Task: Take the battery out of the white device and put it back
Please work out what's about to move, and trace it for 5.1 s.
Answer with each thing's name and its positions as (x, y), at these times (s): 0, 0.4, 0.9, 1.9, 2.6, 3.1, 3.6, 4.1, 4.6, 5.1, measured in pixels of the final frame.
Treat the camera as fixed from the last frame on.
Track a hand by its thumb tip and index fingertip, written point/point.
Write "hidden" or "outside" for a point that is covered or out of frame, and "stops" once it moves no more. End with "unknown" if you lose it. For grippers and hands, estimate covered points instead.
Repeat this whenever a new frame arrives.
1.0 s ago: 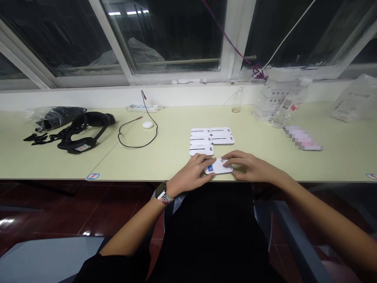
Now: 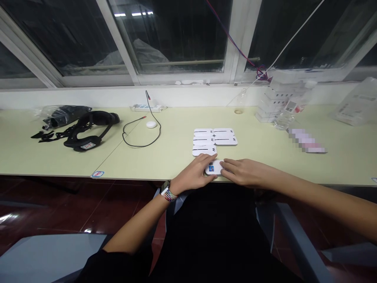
white back cover with blue sticker: (219, 167) (218, 167) (220, 165) (255, 152) stops
black battery: hidden hidden hidden (219, 166) (215, 167) (214, 168) (216, 165) (229, 162) (240, 164) (241, 165)
left hand: (217, 176)/(221, 155) (217, 176)/(221, 156) (217, 176)/(218, 153) (210, 175)/(210, 152) (210, 174)/(209, 149) (210, 174)/(208, 149) (211, 173)/(208, 148) (210, 175)/(209, 149) stops
right hand: (232, 173)/(223, 176) (232, 171)/(222, 174) (225, 172)/(219, 163) (260, 150)/(262, 137) (213, 168)/(214, 169) (212, 169)/(214, 168) (211, 170)/(208, 166) (231, 164)/(229, 157) (249, 168)/(248, 159) (250, 169)/(248, 159)

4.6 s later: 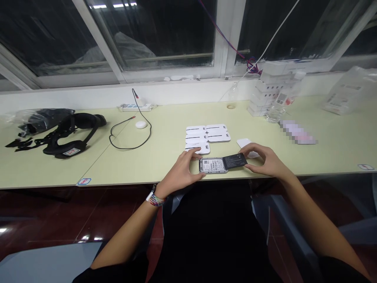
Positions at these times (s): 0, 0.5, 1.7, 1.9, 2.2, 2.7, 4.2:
right hand: (244, 165)/(242, 155) (244, 165)/(242, 155) (244, 166)/(240, 151) (243, 166)/(239, 147) (244, 166)/(239, 147) (244, 165)/(239, 148) (208, 182)/(196, 164)

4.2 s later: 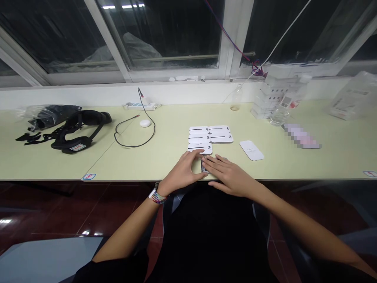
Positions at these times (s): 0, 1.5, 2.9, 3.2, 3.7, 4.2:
white device with black stripe: (213, 165) (215, 167) (218, 166) (217, 166) (218, 168) (225, 163)
white back cover with blue sticker: (252, 150) (215, 165) (218, 164) (217, 163) hidden hidden
left hand: (207, 173)/(206, 151) (207, 174)/(207, 151) (205, 169)/(215, 159) (205, 167)/(215, 162) (209, 170)/(220, 163) (211, 168)/(217, 156)
right hand: (209, 182)/(198, 164) (215, 174)/(205, 167) (228, 169)/(221, 150) (228, 170)/(220, 161) (228, 171)/(218, 162) (233, 162)/(226, 155)

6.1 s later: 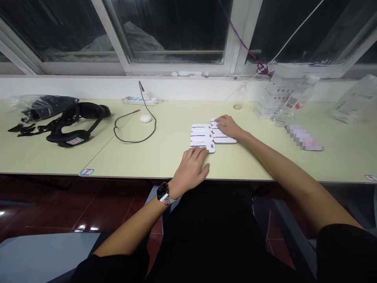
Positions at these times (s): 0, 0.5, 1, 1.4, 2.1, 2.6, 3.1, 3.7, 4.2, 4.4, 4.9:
white device with black stripe: (224, 138) (227, 145) (228, 147) (228, 147) (228, 147) (233, 157) (220, 165) (217, 164) stops
left hand: (208, 163)/(211, 151) (207, 163)/(211, 152) (207, 163)/(211, 152) (207, 163)/(212, 152) (207, 163)/(211, 152) (207, 163)/(212, 151) (215, 173)/(218, 155) (212, 172)/(213, 147) stops
right hand: (217, 125)/(213, 122) (218, 130)/(214, 126) (218, 131)/(214, 127) (218, 131)/(214, 128) (225, 129)/(220, 124) (236, 166)/(229, 155) (225, 158)/(218, 157) (233, 166)/(227, 168) (230, 168)/(223, 171) (230, 167)/(222, 170) (224, 171)/(217, 159)

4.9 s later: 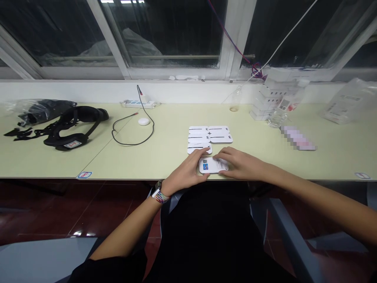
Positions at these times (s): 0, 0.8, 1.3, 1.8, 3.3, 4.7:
white back cover with blue sticker: (214, 164) (208, 136) (200, 137) stops
black battery: hidden (214, 164) (214, 164) (210, 165) (217, 159) (235, 163)
left hand: (208, 174)/(212, 149) (210, 173)/(208, 146) (209, 175)/(208, 148) (207, 172)/(202, 145) (208, 173)/(203, 146) (208, 173)/(205, 147)
right hand: (221, 172)/(214, 161) (216, 134)/(209, 125) (209, 136)/(207, 137) (209, 165)/(208, 167) (214, 165)/(210, 159) (245, 168)/(241, 156)

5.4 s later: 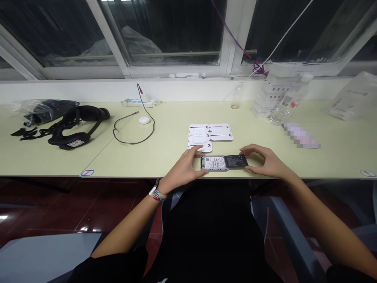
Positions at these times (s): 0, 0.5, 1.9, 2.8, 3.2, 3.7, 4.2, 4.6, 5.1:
white back cover with blue sticker: (200, 134) (200, 134) (200, 134) (196, 135) (211, 135) (215, 162) (214, 161) (217, 160) hidden
black battery: (236, 161) (234, 159) hidden (214, 162) (214, 162) hidden hidden hidden hidden
left hand: (207, 171)/(206, 146) (207, 171)/(206, 146) (208, 170)/(205, 146) (209, 171)/(207, 152) (209, 172)/(203, 146) (208, 171)/(207, 155) (208, 170)/(209, 158) (202, 166)/(214, 158) (207, 166)/(216, 159)
right hand: (245, 166)/(241, 153) (242, 163)/(240, 150) (208, 180)/(197, 159) (197, 141)/(192, 136) (211, 131)/(204, 127) (211, 157)/(209, 157) (222, 171)/(213, 162) (224, 168)/(221, 145) (226, 168)/(215, 159)

